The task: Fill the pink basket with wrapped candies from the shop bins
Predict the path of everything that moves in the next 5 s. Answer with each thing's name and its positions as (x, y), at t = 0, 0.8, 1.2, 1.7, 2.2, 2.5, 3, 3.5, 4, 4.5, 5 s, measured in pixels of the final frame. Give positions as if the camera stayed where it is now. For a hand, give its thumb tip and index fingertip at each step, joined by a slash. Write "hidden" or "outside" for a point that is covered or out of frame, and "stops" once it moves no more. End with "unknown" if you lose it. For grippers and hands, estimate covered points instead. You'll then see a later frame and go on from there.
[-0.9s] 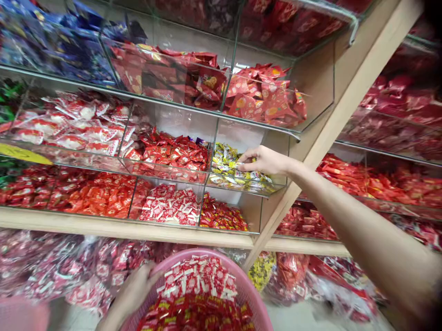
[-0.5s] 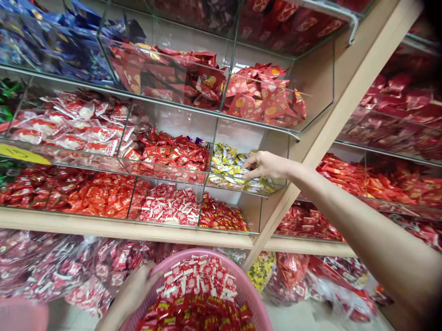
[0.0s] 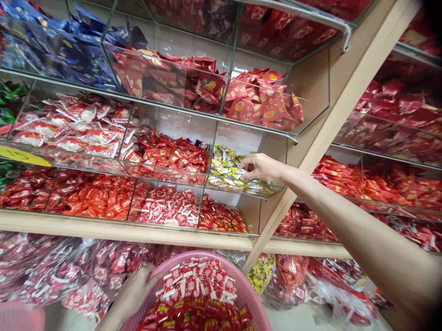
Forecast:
pink plastic basket of candies: (196, 314) (196, 306) (197, 306) (196, 329) outside outside outside outside outside outside (195, 324)
handful of yellow-and-white wrapped candies: (243, 172) (228, 165) (226, 166) (231, 166) (216, 199) outside outside outside outside outside outside
right hand: (241, 179)/(242, 174) (226, 173)/(227, 168) (225, 174)/(234, 168) (224, 175)/(236, 171) (213, 212)/(215, 208) outside outside outside outside (149, 319)/(164, 291) (239, 166)/(226, 166)

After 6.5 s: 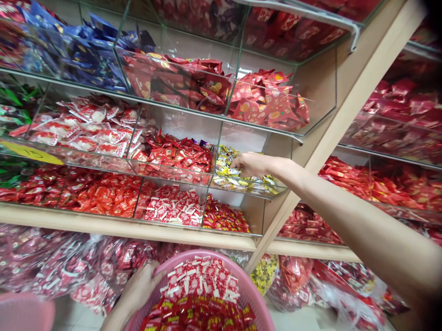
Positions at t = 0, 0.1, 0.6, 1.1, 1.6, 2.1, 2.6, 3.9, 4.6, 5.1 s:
pink plastic basket of candies: hidden (199, 314) outside outside outside outside outside (198, 326) (200, 312) (199, 312)
handful of yellow-and-white wrapped candies: (235, 168) (234, 168) (241, 159) (163, 316) outside outside outside outside hidden hidden
handful of yellow-and-white wrapped candies: hidden hidden hidden hidden hidden hidden hidden hidden (228, 163) (238, 160)
right hand: (243, 174)/(235, 173) (243, 174)/(237, 173) (237, 165)/(241, 160) outside/(169, 313) outside outside (169, 310)/(170, 309) (185, 256)/(186, 259) (225, 172)/(225, 163) (238, 167)/(237, 161)

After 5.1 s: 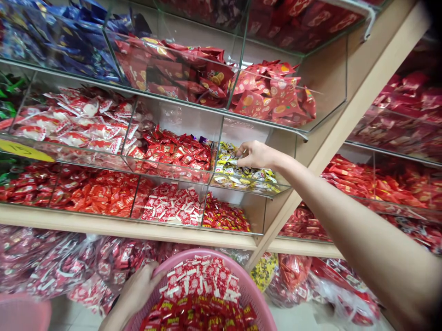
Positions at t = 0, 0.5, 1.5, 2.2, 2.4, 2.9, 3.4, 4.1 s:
pink plastic basket of candies: (199, 314) (198, 312) (198, 306) (196, 304) (198, 306) (198, 310) (199, 313) (200, 317)
handful of yellow-and-white wrapped candies: (240, 157) (224, 156) (225, 156) (225, 159) (226, 156) (223, 156) (239, 160) (238, 160)
right hand: (239, 165)/(238, 159) (221, 158)/(227, 158) (221, 161)/(225, 162) (221, 163)/(225, 158) (223, 160)/(226, 157) (217, 163)/(223, 154) (237, 164)/(242, 165) (234, 165)/(241, 163)

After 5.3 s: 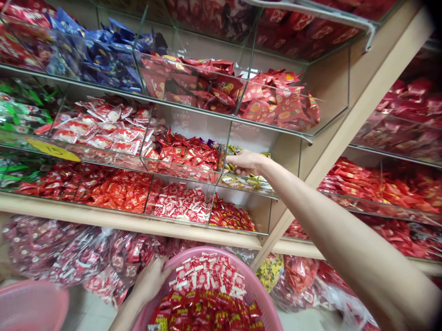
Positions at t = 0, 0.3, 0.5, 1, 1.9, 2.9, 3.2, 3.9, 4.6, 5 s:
pink plastic basket of candies: (207, 311) (208, 312) (208, 313) (208, 313) (206, 304) outside stops
handful of yellow-and-white wrapped candies: (231, 165) (231, 166) (230, 166) (230, 163) (232, 163) outside outside outside outside outside
right hand: (221, 162)/(231, 166) (218, 170)/(228, 168) (221, 172)/(227, 169) (227, 174)/(232, 171) (226, 172)/(233, 167) outside outside outside outside outside

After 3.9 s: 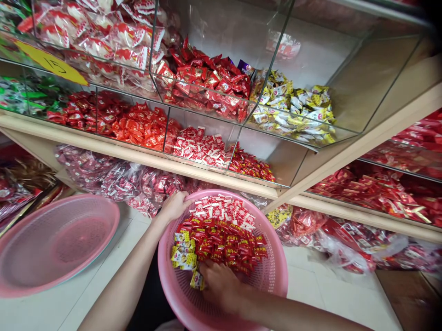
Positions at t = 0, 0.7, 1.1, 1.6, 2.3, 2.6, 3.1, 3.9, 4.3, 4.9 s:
pink plastic basket of candies: (223, 263) (223, 263) (223, 263) (223, 264) (222, 262) (222, 261) (216, 244) (216, 229) (217, 225) (219, 219)
handful of yellow-and-white wrapped candies: (198, 279) (200, 275) (198, 275) (198, 275) (197, 273) (196, 273) (197, 259) hidden hidden hidden
handful of yellow-and-white wrapped candies: hidden hidden hidden hidden hidden hidden hidden (312, 109) (310, 113) (298, 87)
right hand: (210, 291)/(200, 275) (219, 278)/(211, 268) (216, 275)/(211, 269) (220, 272)/(213, 270) (209, 276)/(206, 265) (212, 271)/(209, 267) (289, 119)/(281, 129) (315, 116)/(305, 109) (312, 118)/(305, 114) (309, 88)/(299, 92)

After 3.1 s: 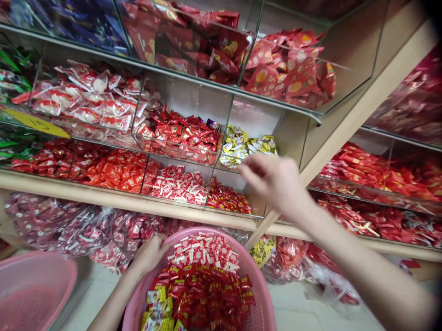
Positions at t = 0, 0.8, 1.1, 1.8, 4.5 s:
pink plastic basket of candies: (200, 299) (200, 277) (201, 272) (203, 264) hidden
handful of yellow-and-white wrapped candies: hidden (264, 156) (263, 159) (250, 143) (232, 140)
right hand: (242, 170)/(240, 176) (267, 162)/(260, 156) (265, 163)/(260, 159) (256, 145)/(252, 146) (230, 150)/(235, 148)

